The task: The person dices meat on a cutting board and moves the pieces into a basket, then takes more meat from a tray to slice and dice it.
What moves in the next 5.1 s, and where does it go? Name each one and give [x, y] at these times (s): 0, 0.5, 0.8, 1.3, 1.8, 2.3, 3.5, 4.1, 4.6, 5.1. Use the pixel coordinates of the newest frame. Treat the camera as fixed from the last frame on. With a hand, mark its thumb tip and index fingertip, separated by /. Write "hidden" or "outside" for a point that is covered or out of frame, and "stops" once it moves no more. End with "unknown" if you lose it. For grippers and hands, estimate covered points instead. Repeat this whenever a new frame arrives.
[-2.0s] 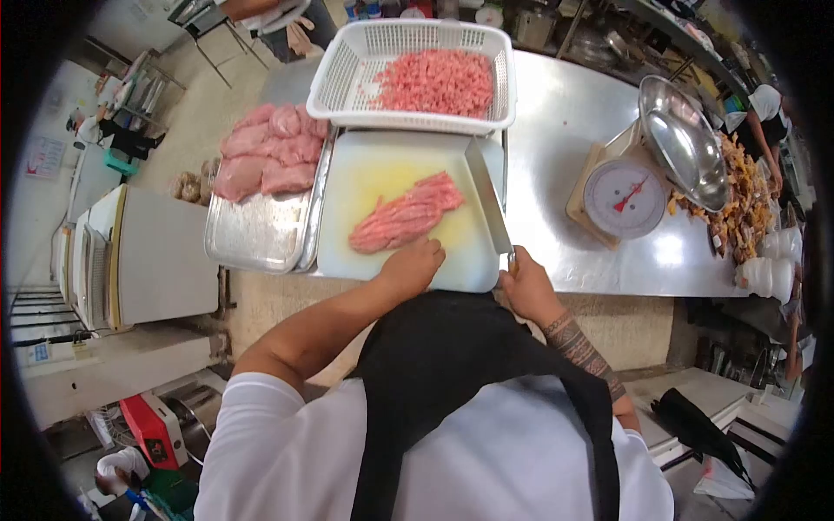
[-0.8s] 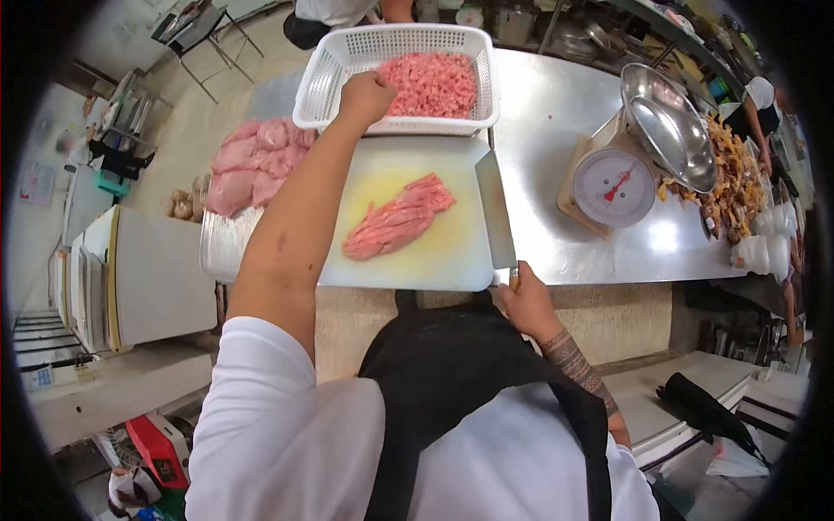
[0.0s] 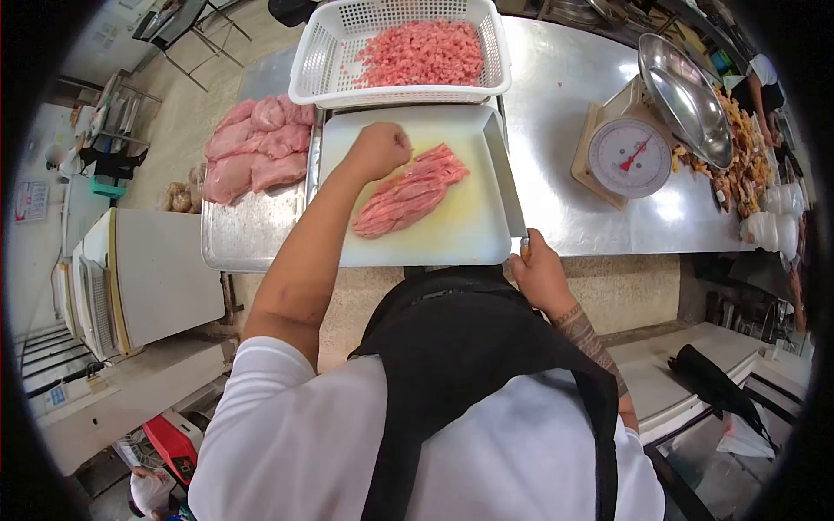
steel cleaver with wooden handle: [506, 182] [495, 181] [479, 173] [463, 158] [461, 161] [464, 173] [448, 179] [430, 152] [426, 154] [445, 187]
bunch of raw meat strips and cubes: [410, 191] [413, 187] [418, 183] [417, 182] [423, 180] [423, 182] [417, 186] stops
left hand: [407, 153]/[403, 150] [444, 169]/[434, 149] [451, 169]/[437, 153] [455, 176]/[444, 155] [445, 166]/[439, 153] [442, 170]/[434, 152] [427, 173]/[424, 155] [422, 172]/[419, 158] [422, 171]/[416, 160] [433, 196]/[418, 166]
right hand: [514, 256]/[523, 237] [511, 244]/[520, 233] [497, 239]/[504, 227] [483, 223]/[493, 215] [480, 222]/[490, 218] [480, 237]/[492, 233] [469, 246]/[481, 242] [455, 215]/[465, 210] [450, 212]/[460, 205] [474, 256]/[483, 249]

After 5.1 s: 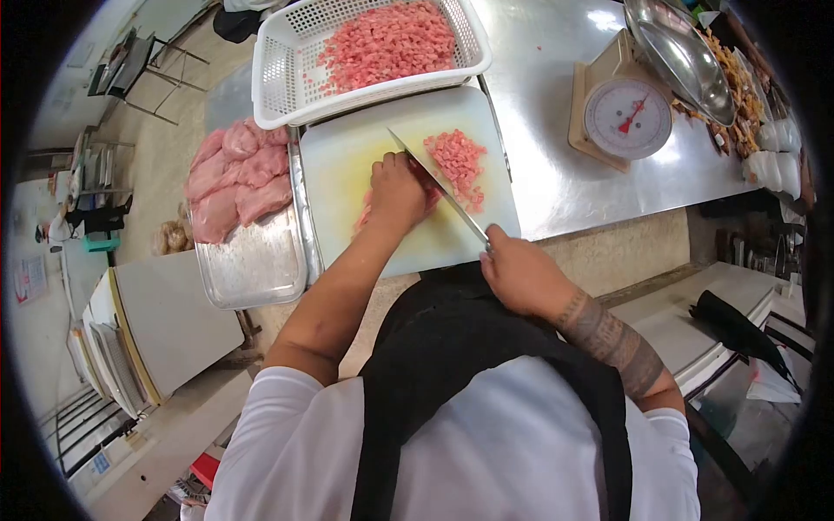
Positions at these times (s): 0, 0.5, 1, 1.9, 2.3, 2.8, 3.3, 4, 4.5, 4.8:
steel cleaver with wooden handle: [442, 188] [436, 187] [421, 169] [440, 176] [385, 150] [403, 161] [414, 165] [403, 172] [415, 165] [402, 176]
left hand: [430, 192]/[408, 165] [426, 193]/[404, 164] [438, 201]/[402, 170] [403, 172]/[390, 159] [399, 173]/[387, 163] [400, 172]/[389, 164] [402, 178]/[391, 169] [397, 178]/[387, 169] [405, 187]/[384, 171] [400, 185]/[383, 171]
right hand: [486, 257]/[494, 246] [486, 260]/[494, 248] [464, 226]/[470, 213] [503, 238]/[511, 224] [442, 196]/[448, 184] [457, 215]/[461, 200] [471, 226]/[479, 211] [457, 228]/[462, 211] [465, 219]/[472, 206] [455, 231]/[462, 216]

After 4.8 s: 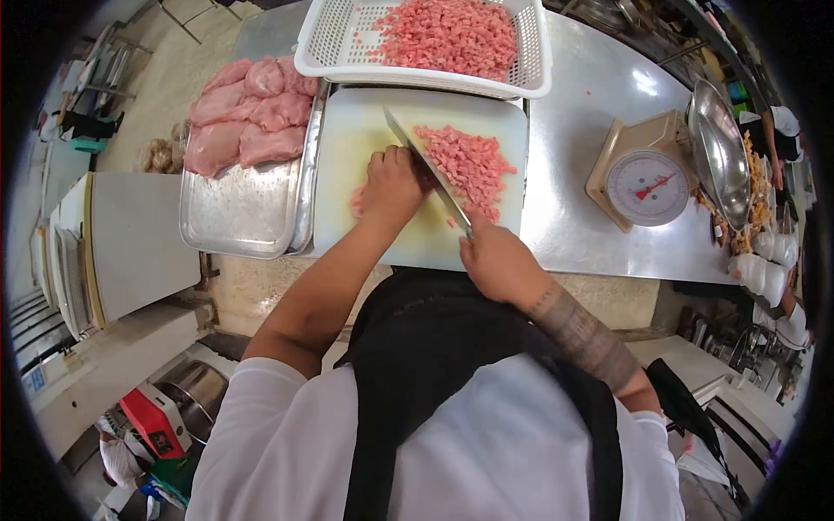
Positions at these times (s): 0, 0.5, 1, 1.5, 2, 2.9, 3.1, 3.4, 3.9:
steel cleaver with wooden handle: [430, 171] [440, 166] [406, 142] [397, 144] [426, 186] [386, 149] [417, 159] [410, 189] [402, 181]
left hand: [417, 177]/[406, 158] [421, 185]/[403, 162] [410, 175]/[400, 162] [411, 178]/[397, 160] [404, 185]/[395, 167] [395, 180]/[388, 165] [390, 176]/[386, 164] [394, 186]/[387, 169] [393, 186]/[383, 169]
right hand: [465, 242]/[474, 228] [473, 238]/[483, 228] [441, 209]/[449, 195] [431, 209]/[441, 197] [467, 265]/[476, 254] [417, 215]/[430, 204] [445, 225]/[453, 209] [447, 269]/[458, 255] [442, 263]/[453, 252]

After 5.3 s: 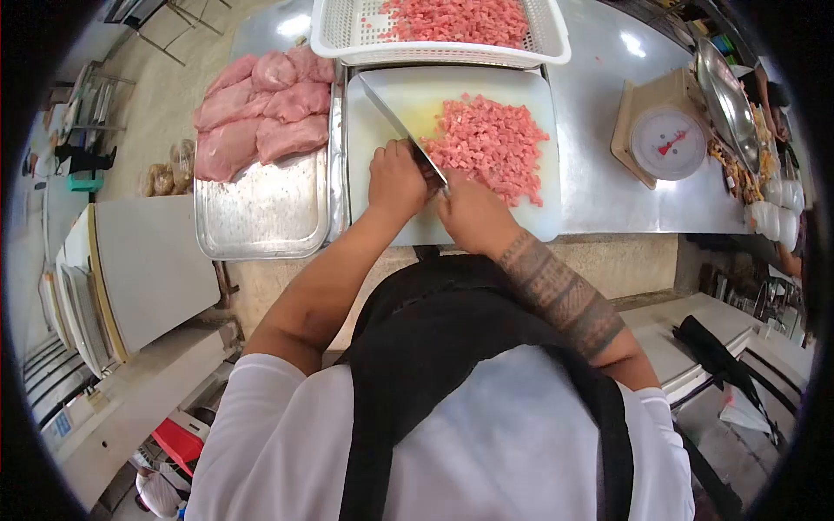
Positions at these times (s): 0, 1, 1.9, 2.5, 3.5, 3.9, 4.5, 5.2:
steel cleaver with wooden handle: [405, 133] [475, 153] [513, 147] [422, 112] [439, 138] [431, 129] [422, 134] [405, 137]
bunch of raw meat strips and cubes: [467, 154] [496, 149] [499, 154] [479, 136] [482, 138] [481, 140] [478, 142] [473, 146]
left hand: [427, 172]/[408, 151] [447, 162]/[418, 118] [447, 172]/[423, 155] [422, 141]/[415, 127] [425, 146]/[415, 134] [413, 149]/[406, 138] [408, 153]/[404, 140] [413, 157]/[406, 145]
right hand: [443, 200]/[453, 185] [511, 218]/[517, 207] [553, 220]/[561, 221] [465, 170]/[474, 162] [481, 197]/[492, 189] [475, 187]/[486, 180] [470, 202]/[482, 193] [447, 197]/[459, 190]

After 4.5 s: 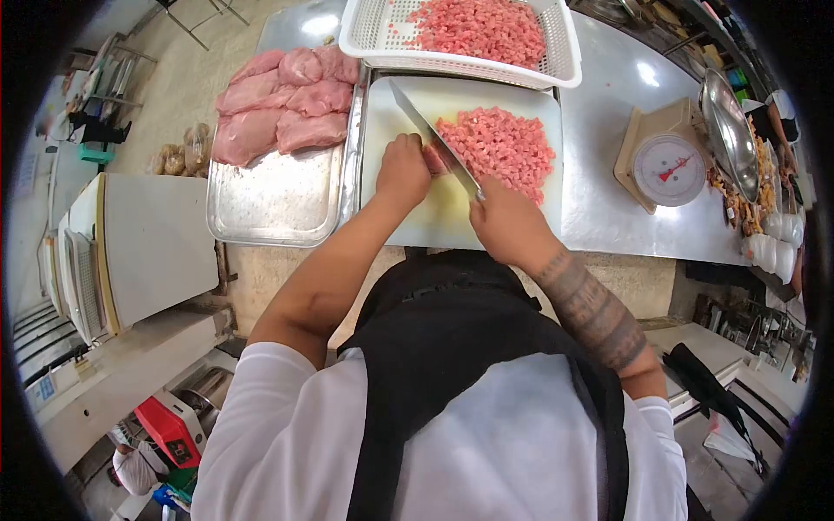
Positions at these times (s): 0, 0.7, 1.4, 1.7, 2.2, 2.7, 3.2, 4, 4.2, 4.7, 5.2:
steel cleaver with wooden handle: [437, 141] [420, 142] [402, 119] [416, 140] [417, 130] [470, 181] [580, 167] [577, 184] [577, 192] [554, 178] [513, 177]
bunch of raw meat strips and cubes: [487, 154] [483, 157] [484, 157] [484, 160] [503, 163] [503, 163] [503, 163] [503, 163] [503, 163] [493, 166] [489, 162]
left hand: [421, 158]/[418, 145] [425, 162]/[420, 150] [414, 163]/[416, 145] [407, 154]/[407, 142] [416, 192]/[417, 187] [507, 210]/[529, 171] [448, 124]/[431, 88] [463, 72]/[438, 58] [464, 76]/[441, 44] [536, 211]/[521, 159] [539, 206]/[526, 163]
right hand: [476, 207]/[487, 201] [454, 203]/[465, 197] [432, 179]/[446, 173] [446, 205]/[459, 199] [456, 193]/[469, 188] [542, 216]/[542, 205] [618, 233]/[621, 216] [584, 246]/[581, 246] [586, 244]/[583, 248] [564, 231]/[563, 231] [530, 232]/[525, 226]

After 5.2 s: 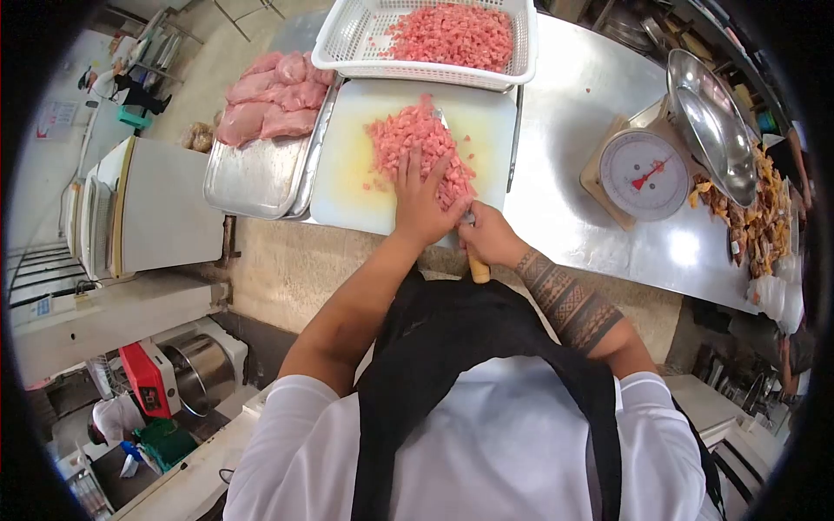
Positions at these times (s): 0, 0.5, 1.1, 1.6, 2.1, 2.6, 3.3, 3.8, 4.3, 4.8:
steel cleaver with wooden handle: [446, 169] [456, 60] [521, 238] [493, 192] [493, 220] [496, 148] [458, 174] [431, 161] [460, 54] [518, 232]
bunch of raw meat strips and cubes: [420, 154] [437, 51] [402, 141] [414, 157] [418, 157] [418, 157] [427, 164] [417, 152] [447, 42] [451, 36]
left hand: [468, 199]/[450, 153] [473, 86]/[454, 37] [375, 104]/[374, 92] [445, 151]/[465, 135] [495, 133]/[498, 109] [397, 127]/[405, 107] [436, 226]/[424, 157] [453, 193]/[434, 146] [478, 71]/[459, 20] [415, 103]/[418, 83]
right hand: [458, 225]/[458, 221] [461, 118]/[459, 118] [508, 296]/[512, 292] [476, 249]/[484, 243] [471, 274]/[474, 267] [495, 204]/[505, 192] [482, 224]/[486, 214] [436, 225]/[443, 212] [455, 123]/[461, 121] [501, 290]/[504, 286]

